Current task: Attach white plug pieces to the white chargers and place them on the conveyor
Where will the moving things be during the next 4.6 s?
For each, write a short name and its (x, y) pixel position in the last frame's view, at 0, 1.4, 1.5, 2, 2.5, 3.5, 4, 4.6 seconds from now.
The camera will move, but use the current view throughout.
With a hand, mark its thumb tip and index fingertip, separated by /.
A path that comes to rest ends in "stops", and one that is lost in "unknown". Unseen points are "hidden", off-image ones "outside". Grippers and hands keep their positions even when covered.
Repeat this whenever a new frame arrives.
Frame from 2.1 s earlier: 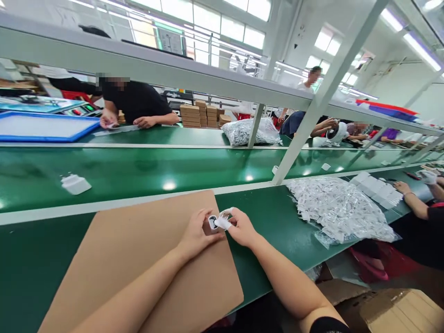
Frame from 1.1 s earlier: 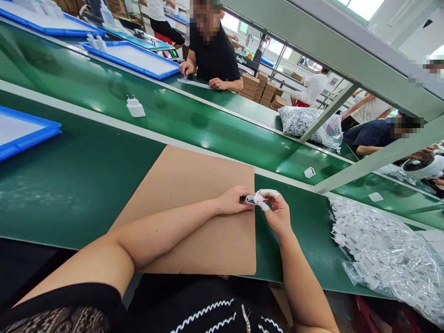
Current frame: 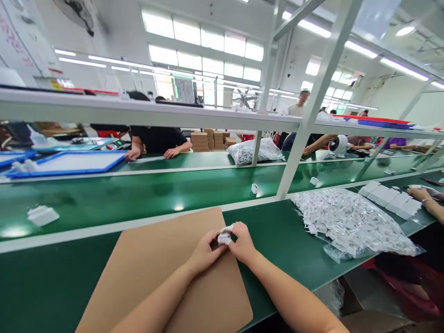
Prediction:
white charger body: (222, 240) (185, 196) stops
white charger body: (255, 189) (255, 189) (255, 189) (245, 188) (223, 235) (218, 255) (228, 252) (225, 251)
white plug piece: (225, 238) (182, 192) stops
left hand: (227, 244)/(228, 235) (225, 193)/(218, 181) (234, 196)/(227, 182) (234, 194)/(233, 190) (220, 232)/(218, 227) (219, 239)/(217, 226) stops
right hand: (225, 237)/(221, 233) (231, 224)/(229, 227) (232, 224)/(229, 227) (231, 224)/(228, 227) (235, 220)/(232, 219) (320, 232)/(328, 227) (320, 226)/(339, 227) (292, 236)/(298, 228)

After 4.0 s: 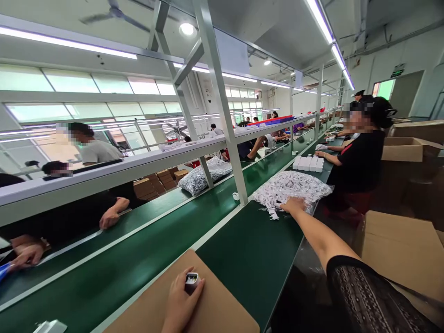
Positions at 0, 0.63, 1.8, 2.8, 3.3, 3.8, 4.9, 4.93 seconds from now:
white charger body: (191, 280) (190, 282) (193, 272) (177, 275) (178, 278) (180, 279) (180, 283) (180, 283)
white plug piece: hidden hidden (213, 254) (214, 250) (211, 258) (212, 255) (203, 268) (203, 268)
left hand: (202, 279)/(195, 269) (201, 279)/(194, 268) (199, 277)/(194, 272) (198, 274)/(195, 270) (200, 275)/(196, 273) (201, 277)/(197, 272) (202, 275)/(198, 278) (202, 275)/(198, 278)
right hand: (279, 206)/(290, 199) (263, 228)/(265, 218) (205, 257)/(210, 246) (202, 251)/(205, 247) (195, 263)/(198, 255) (195, 260)/(199, 255) (195, 271)/(188, 266) (195, 271)/(188, 267)

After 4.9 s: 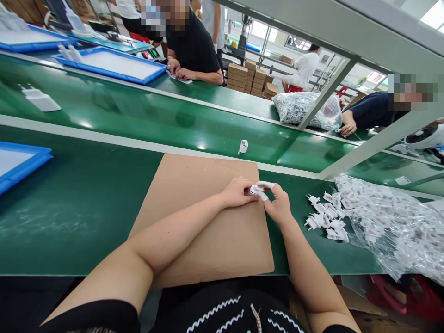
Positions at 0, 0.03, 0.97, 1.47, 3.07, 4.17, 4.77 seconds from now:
white charger body: (250, 191) (251, 191) (262, 202) (265, 205) (213, 136) stops
white charger body: (243, 146) (243, 146) (243, 146) (243, 146) (184, 130) (263, 201) (256, 200)
white plug piece: (257, 191) (257, 191) (269, 202) (270, 203) (212, 128) stops
white plug piece: hidden hidden hidden hidden (289, 193) (279, 195) (260, 198)
left hand: (259, 198)/(254, 195) (259, 198)/(254, 195) (259, 201)/(256, 195) (259, 202)/(257, 196) (198, 131)/(191, 128) (260, 204)/(260, 198) (260, 205)/(258, 200)
right hand: (261, 193)/(259, 184) (260, 192)/(258, 184) (262, 195)/(257, 191) (262, 195)/(258, 190) (292, 195)/(288, 190) (276, 192)/(273, 187) (264, 199)/(257, 192)

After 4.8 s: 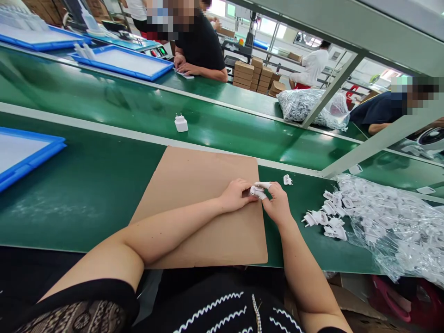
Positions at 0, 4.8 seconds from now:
white charger body: (251, 191) (217, 131)
white plug piece: (257, 191) (217, 125)
left hand: (258, 199)/(256, 194) (340, 155)/(326, 166)
right hand: (261, 193)/(255, 186) (285, 186)/(284, 180)

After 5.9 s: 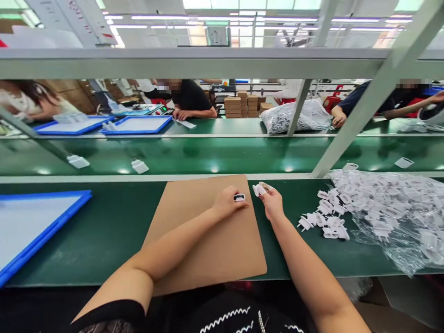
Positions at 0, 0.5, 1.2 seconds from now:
white plug piece: (259, 190) (238, 200) (237, 199)
right hand: (258, 185)/(259, 183) (239, 198)/(233, 193) (240, 198)/(233, 194)

